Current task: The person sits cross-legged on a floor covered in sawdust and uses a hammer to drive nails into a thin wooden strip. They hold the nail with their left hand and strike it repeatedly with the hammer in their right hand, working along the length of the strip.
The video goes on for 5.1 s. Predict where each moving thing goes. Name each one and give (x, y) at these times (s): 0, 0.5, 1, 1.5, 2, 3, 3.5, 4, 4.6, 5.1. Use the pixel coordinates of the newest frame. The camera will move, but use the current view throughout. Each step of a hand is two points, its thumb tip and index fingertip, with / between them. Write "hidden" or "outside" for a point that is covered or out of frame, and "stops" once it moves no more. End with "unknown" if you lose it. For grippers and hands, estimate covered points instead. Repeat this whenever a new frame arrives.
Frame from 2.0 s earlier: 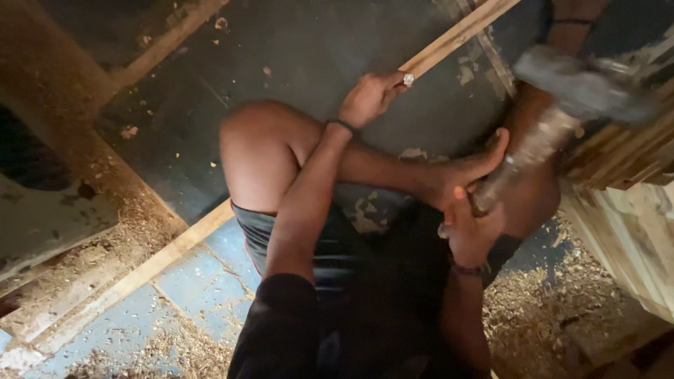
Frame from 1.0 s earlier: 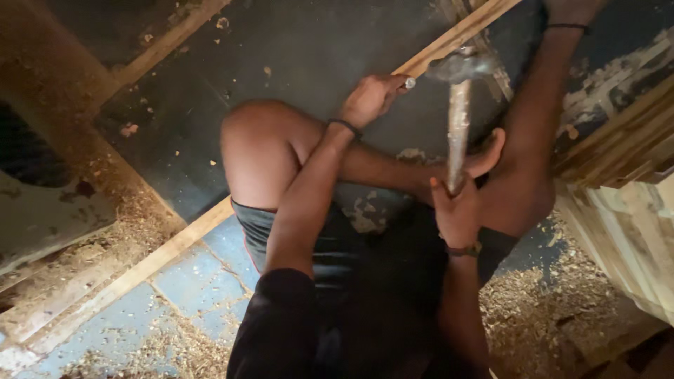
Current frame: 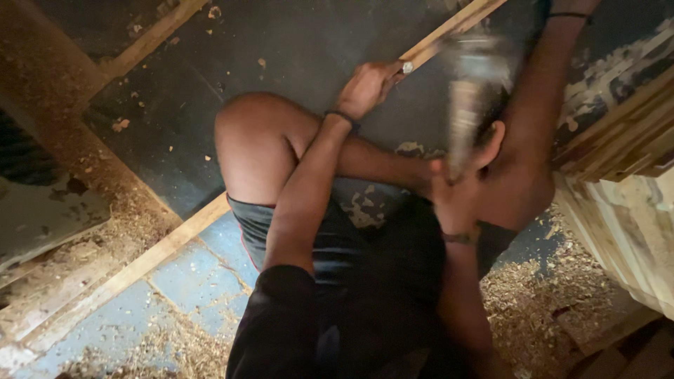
ball-peen hammer with wooden handle: (467, 105) (523, 114) (595, 174) (442, 113) (509, 139) (418, 153) (406, 148) stops
nail-like metal punch with round head: (404, 69) (399, 63) (401, 64) (397, 66) (398, 61) (395, 53) (372, 79) (382, 79) (393, 79) (392, 46)
long thin wooden strip: (337, 117) (337, 117) (337, 117) (337, 117) (337, 117) (337, 117) (337, 117) (336, 119) (330, 113) (321, 112)
left hand: (398, 75)/(402, 66) (394, 70)/(395, 63) (393, 67)/(401, 58) (391, 69)/(398, 59) (392, 66)/(395, 59) (389, 69)/(386, 60) (377, 98)/(365, 76) (382, 105)/(373, 78) (393, 89)/(381, 77) (393, 52)/(389, 48)
right hand: (436, 167)/(450, 166) (452, 175)/(462, 177) (485, 176)/(488, 176) (431, 172)/(447, 168) (444, 180)/(458, 179) (419, 180)/(414, 189) unknown

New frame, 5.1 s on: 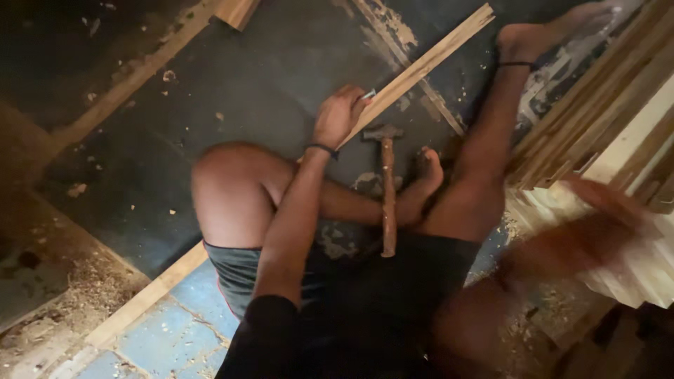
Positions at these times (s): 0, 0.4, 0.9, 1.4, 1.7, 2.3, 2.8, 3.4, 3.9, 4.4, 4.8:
ball-peen hammer with wooden handle: (388, 179) (398, 186) (402, 187) (411, 191) (444, 151) (499, 140) (418, 154) (467, 149) (433, 140) (443, 163) (527, 164)
nail-like metal punch with round head: (368, 96) (361, 90) (376, 99) (384, 95) (387, 94) (387, 99) (392, 108) stops
long thin wooden strip: (311, 157) (324, 159) stops
left hand: (369, 101)/(365, 98) (366, 97)/(371, 92) (379, 105)/(379, 99) (385, 103)/(386, 98) (386, 102)/(387, 95) (386, 105)/(385, 100) (387, 110)/(386, 103) (392, 107)/(394, 97) (395, 109)/(396, 100) (389, 106)/(390, 99) (389, 111)/(392, 101)
right hand: (548, 64)/(581, 64) (394, 169)/(407, 173) (401, 162)/(397, 167) (408, 174)/(419, 158) (427, 149)/(461, 120) (463, 150)/(516, 130) (412, 166)/(418, 134) (448, 160)/(481, 135) (426, 146)/(448, 113) (429, 168)/(457, 141) (479, 165)/(541, 150)

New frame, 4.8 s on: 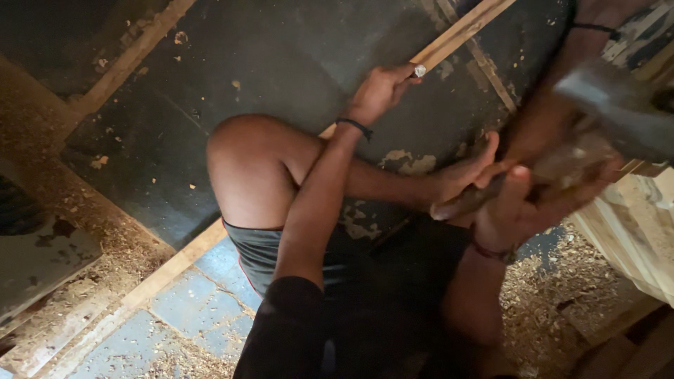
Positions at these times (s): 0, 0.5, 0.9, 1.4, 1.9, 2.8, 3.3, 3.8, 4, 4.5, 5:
ball-peen hammer with wooden handle: (569, 158) (465, 124) (480, 140) (574, 160) (481, 140) (457, 127) (480, 141) (598, 154) (458, 123) (475, 140) (575, 147)
right hand: (516, 164)/(598, 154) (450, 137)/(483, 107) (461, 155)/(503, 129) (516, 160)/(590, 160) (463, 149)/(506, 122) (447, 145)/(480, 114) (464, 152)/(502, 127) (532, 155)/(585, 147) (456, 131)/(497, 108) (460, 155)/(501, 125) (517, 159)/(592, 148)

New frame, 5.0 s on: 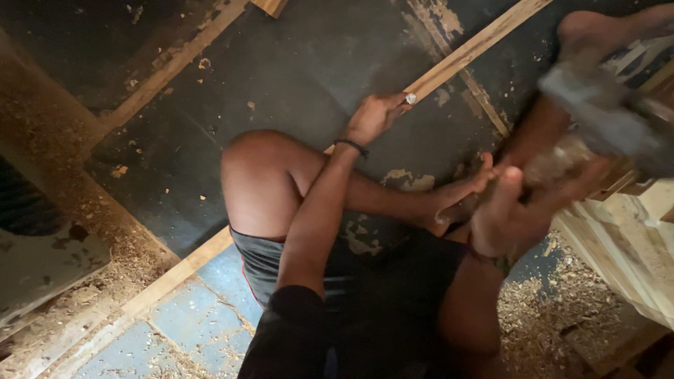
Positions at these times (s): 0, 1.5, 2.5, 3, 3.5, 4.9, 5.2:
ball-peen hammer with wooden handle: (558, 160) (441, 136) (536, 140) (469, 139) (551, 154) (568, 174) (437, 142)
right hand: (508, 171)/(573, 160) (437, 149)/(464, 118) (491, 151)/(552, 139) (454, 149)/(492, 120) (516, 164)/(582, 155) (523, 180)/(597, 170) (437, 158)/(462, 131)

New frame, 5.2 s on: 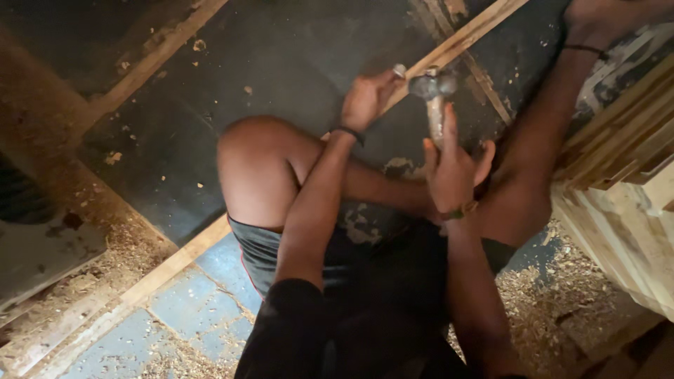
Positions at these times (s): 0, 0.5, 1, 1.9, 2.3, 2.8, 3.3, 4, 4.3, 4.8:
ball-peen hammer with wooden handle: (436, 126) (465, 148) (575, 153) (501, 142) (537, 141) (441, 164) (425, 180) (423, 177) (414, 176) (418, 175)
nail-like metal punch with round head: (398, 73) (399, 80) (405, 85) (403, 88) (403, 87) (394, 66) (362, 60) (378, 68) (385, 72) (397, 78)
long thin wooden strip: (336, 130) (336, 130) (336, 130) (336, 130) (336, 130) (336, 130) (336, 130) (335, 120) (346, 118) (360, 135)
left hand: (400, 87)/(402, 77) (400, 88)/(403, 78) (400, 91)/(405, 79) (398, 95)/(403, 86) (397, 92)/(402, 84) (396, 77)/(393, 68) (373, 81)/(357, 66) (374, 96)/(360, 82) (396, 91)/(378, 79) (401, 82)/(405, 74)
right hand: (435, 143)/(462, 114) (455, 156)/(493, 128) (527, 153)/(603, 145) (479, 153)/(538, 125) (492, 151)/(564, 133) (433, 157)/(439, 142) (426, 152)/(422, 151) (434, 170)/(422, 162) (426, 176)/(416, 169) (422, 183)/(412, 175)

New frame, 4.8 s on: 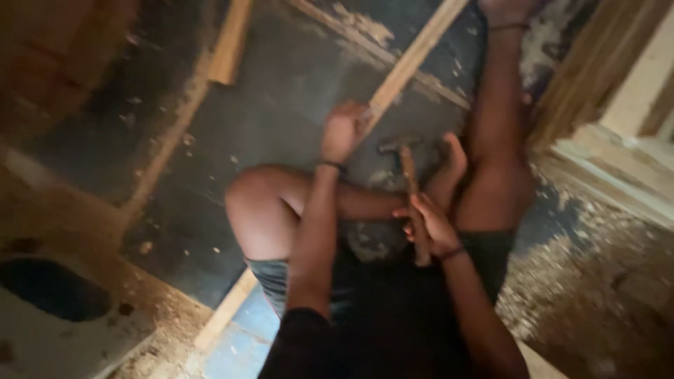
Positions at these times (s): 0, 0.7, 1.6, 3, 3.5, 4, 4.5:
ball-peen hammer with wooden handle: (412, 189) (430, 207) (479, 175) (529, 108) (454, 113) (447, 120) (513, 100)
nail-like metal punch with round head: (363, 115) (369, 132) (366, 109) (386, 91) (392, 92) (395, 94) (389, 92)
left hand: (368, 117)/(369, 110) (373, 136)/(370, 130) (374, 115)/(374, 109) (384, 97)/(386, 91) (385, 102)/(388, 94) (392, 103)/(392, 97) (386, 100)/(390, 93)
right hand: (416, 195)/(409, 191) (424, 236)/(425, 214) (439, 233)/(445, 232) (462, 188)/(478, 181) (443, 182)/(464, 168) (437, 188)/(448, 180) (460, 186)/(480, 172)

